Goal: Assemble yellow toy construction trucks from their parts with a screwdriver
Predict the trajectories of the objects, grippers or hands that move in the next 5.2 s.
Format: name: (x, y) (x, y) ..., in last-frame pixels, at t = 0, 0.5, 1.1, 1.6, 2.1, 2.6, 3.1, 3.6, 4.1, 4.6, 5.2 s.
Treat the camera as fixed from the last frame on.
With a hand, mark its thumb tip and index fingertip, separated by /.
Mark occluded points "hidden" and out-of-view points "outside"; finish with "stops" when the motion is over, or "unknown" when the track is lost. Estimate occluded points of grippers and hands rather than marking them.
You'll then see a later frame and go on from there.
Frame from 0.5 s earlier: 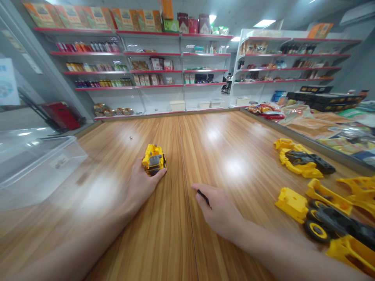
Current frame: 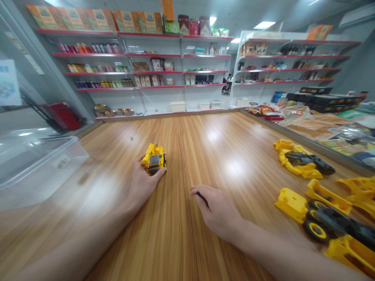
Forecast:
black screwdriver: (202, 197) (201, 199) (201, 199) (226, 196) outside (346, 217) (277, 195) (234, 179) (239, 183) (239, 184) (237, 195)
black truck chassis: (343, 225) (343, 225) (343, 225) (343, 225) (343, 225) (354, 244) (284, 224) (226, 194) (218, 188) (219, 191) (222, 197)
yellow truck cab: (352, 258) (352, 258) (352, 258) (352, 258) (352, 258) (355, 268) (279, 245) (217, 210) (201, 194) (183, 181) (183, 181)
yellow block-shaped cover: (292, 205) (292, 205) (292, 205) (292, 205) (292, 205) (297, 203) (245, 184) (204, 169) (199, 165) stops
yellow open dump bed: (329, 197) (329, 197) (329, 197) (329, 197) (329, 197) (326, 195) (272, 181) (224, 165) stops
black wheel with yellow hub: (316, 230) (316, 230) (316, 230) (316, 230) (316, 230) (290, 221) (267, 213) (214, 192) (206, 183) stops
gray molded truck part: hidden hidden hidden hidden hidden hidden (267, 198) (218, 181) (214, 172) stops
right hand: (198, 196)/(191, 195) (199, 197)/(191, 197) (199, 198)/(191, 198) (231, 202)/(214, 188) outside/(353, 200) (365, 240)/(332, 210) (285, 216)/(271, 200) (237, 192)/(223, 176) (233, 187)/(227, 181) (231, 189)/(226, 184) (228, 204)/(226, 194)

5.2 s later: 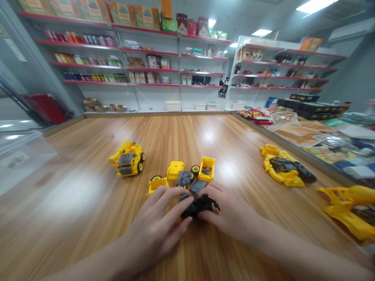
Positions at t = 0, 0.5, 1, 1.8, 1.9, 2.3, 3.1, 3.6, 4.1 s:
black screwdriver: (213, 204) (213, 206) (211, 208) (210, 212) (210, 212) (214, 203) (214, 205) (216, 193) (219, 197)
black truck chassis: (197, 206) (195, 215) (186, 214) (186, 215) (186, 215) (187, 216) (185, 216) (189, 219) (187, 219)
black wheel with yellow hub: (182, 189) (182, 189) (180, 189) (177, 190) (177, 191) (179, 191) (195, 197) (201, 186) (201, 184)
gray molded truck part: (185, 179) (185, 179) (185, 179) (184, 183) (185, 184) hidden hidden (175, 186) (175, 186)
left hand: (183, 216)/(193, 201) (171, 215)/(192, 211) (172, 203)/(185, 191) (175, 202)/(182, 194) (175, 202)/(181, 196) (177, 201)/(181, 189) (183, 218)/(192, 197) (194, 244)/(196, 192) (192, 241)/(198, 196)
right hand: (202, 214)/(201, 203) (205, 207)/(206, 214) (205, 210)/(206, 218) (204, 213)/(205, 222) (204, 213)/(206, 222) (203, 204)/(198, 203) (199, 206)/(196, 190) (206, 191)/(201, 178) (205, 182)/(201, 180)

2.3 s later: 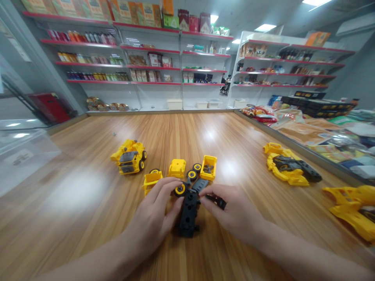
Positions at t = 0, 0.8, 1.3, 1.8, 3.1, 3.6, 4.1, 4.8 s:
black screwdriver: (216, 201) (216, 203) (218, 191) (221, 195) (217, 201) (223, 186) (220, 189) (218, 198)
black truck chassis: (189, 214) (188, 214) (191, 217) (190, 217) (192, 217) (187, 217) (188, 221) (186, 225)
black wheel with yellow hub: (180, 189) (197, 195) (203, 184) (203, 182) (196, 195) (191, 197) (193, 200) (196, 205)
small gray screw: hidden hidden hidden hidden hidden (208, 198) (207, 193) (199, 205)
left hand: (178, 199)/(183, 186) (185, 215)/(194, 195) (196, 241)/(198, 190) (193, 238)/(200, 194) (195, 244)/(191, 181) (197, 249)/(194, 186) (197, 254)/(199, 192) (195, 257)/(203, 197)
right hand: (205, 202)/(200, 200) (201, 204)/(198, 188) (208, 189)/(203, 176) (207, 180)/(202, 177) (204, 204)/(195, 186) (213, 190)/(208, 187) (211, 191)/(208, 194) (203, 204)/(204, 210)

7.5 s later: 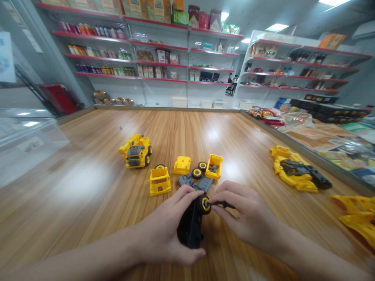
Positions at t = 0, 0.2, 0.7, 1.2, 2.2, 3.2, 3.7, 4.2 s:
black screwdriver: (223, 205) (222, 206) (223, 209) (224, 208) (224, 210) (223, 212) (224, 213) (226, 214)
left hand: (200, 257)/(208, 195) (200, 257)/(208, 198) (200, 257)/(209, 197) (199, 255)/(209, 199) (199, 257)/(210, 199) (199, 263)/(208, 197) (201, 267)/(209, 196) (201, 262)/(209, 206)
right hand: (217, 207)/(211, 207) (215, 208)/(211, 208) (216, 212)/(213, 211) (218, 211)/(214, 207) (217, 212)/(213, 211) (215, 212)/(218, 219) (214, 213)/(221, 223) (215, 214)/(222, 227)

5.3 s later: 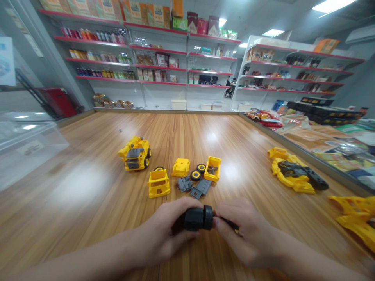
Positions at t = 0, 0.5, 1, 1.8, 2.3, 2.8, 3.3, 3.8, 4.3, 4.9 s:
black screwdriver: (227, 222) (227, 221) (227, 218) (214, 213) (213, 209) (214, 193) (212, 197) (211, 201) (207, 205) (205, 199)
black truck chassis: (193, 219) (193, 222) (192, 220) (192, 221) (198, 235) (198, 220) (198, 216) (193, 208) (187, 216) (193, 237)
black wheel with yellow hub: (208, 217) (208, 219) (208, 218) (206, 214) (203, 210) (193, 200) (185, 207) hidden hidden hidden
black wheel with yellow hub: (196, 175) (196, 175) (196, 175) (196, 175) (196, 175) (196, 175) (198, 179) (196, 180) (195, 183) (205, 190)
flat gray plate: (203, 187) (203, 187) (203, 187) (203, 187) (203, 187) (203, 187) (202, 189) (202, 191) (205, 192) (217, 188)
small gray screw: hidden hidden hidden hidden (206, 208) (194, 197) (184, 204) hidden hidden hidden
left hand: (196, 234)/(204, 214) (195, 231)/(206, 217) (197, 235)/(205, 218) (194, 235)/(199, 198) (196, 232)/(201, 200) (193, 217)/(195, 197) (193, 223)/(193, 207) (191, 212)/(197, 197) (181, 211)/(196, 195) (198, 235)/(205, 226)
right hand: (218, 225)/(232, 236) (214, 223)/(226, 239) (212, 221)/(217, 239) (211, 214)/(217, 235) (213, 205)/(220, 228) (218, 198)/(205, 188) (216, 204)/(199, 189) (218, 202)/(199, 185) (216, 207)/(204, 204) (208, 205)/(198, 194)

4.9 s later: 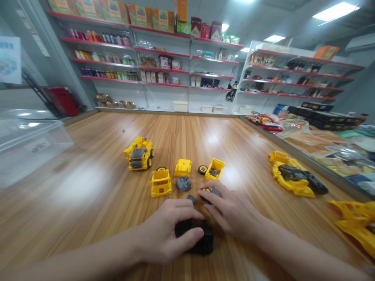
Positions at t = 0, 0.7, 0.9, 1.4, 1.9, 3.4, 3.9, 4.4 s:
black screwdriver: (206, 200) (224, 200) (229, 203) (227, 206) (226, 206) (218, 220) (221, 224) (219, 221)
black truck chassis: (195, 237) (190, 191) (186, 192) (189, 198) (190, 198) (187, 204) (189, 212) (188, 211)
black wheel with yellow hub: (207, 191) (210, 191) (211, 192) (205, 198) (206, 203) (201, 219) stops
left hand: (200, 234)/(206, 226) (182, 185)/(193, 190) (185, 191)/(194, 189) (190, 202)/(200, 191) (190, 202)/(197, 192) (202, 229)/(201, 209) (202, 232)/(200, 211) (201, 229)/(199, 210)
right hand: (210, 206)/(200, 195) (214, 198)/(206, 186) (215, 202)/(209, 188) (211, 209)/(206, 195) (206, 213)/(207, 200) (212, 223)/(215, 230) (214, 227)/(213, 229) (210, 221)/(211, 228)

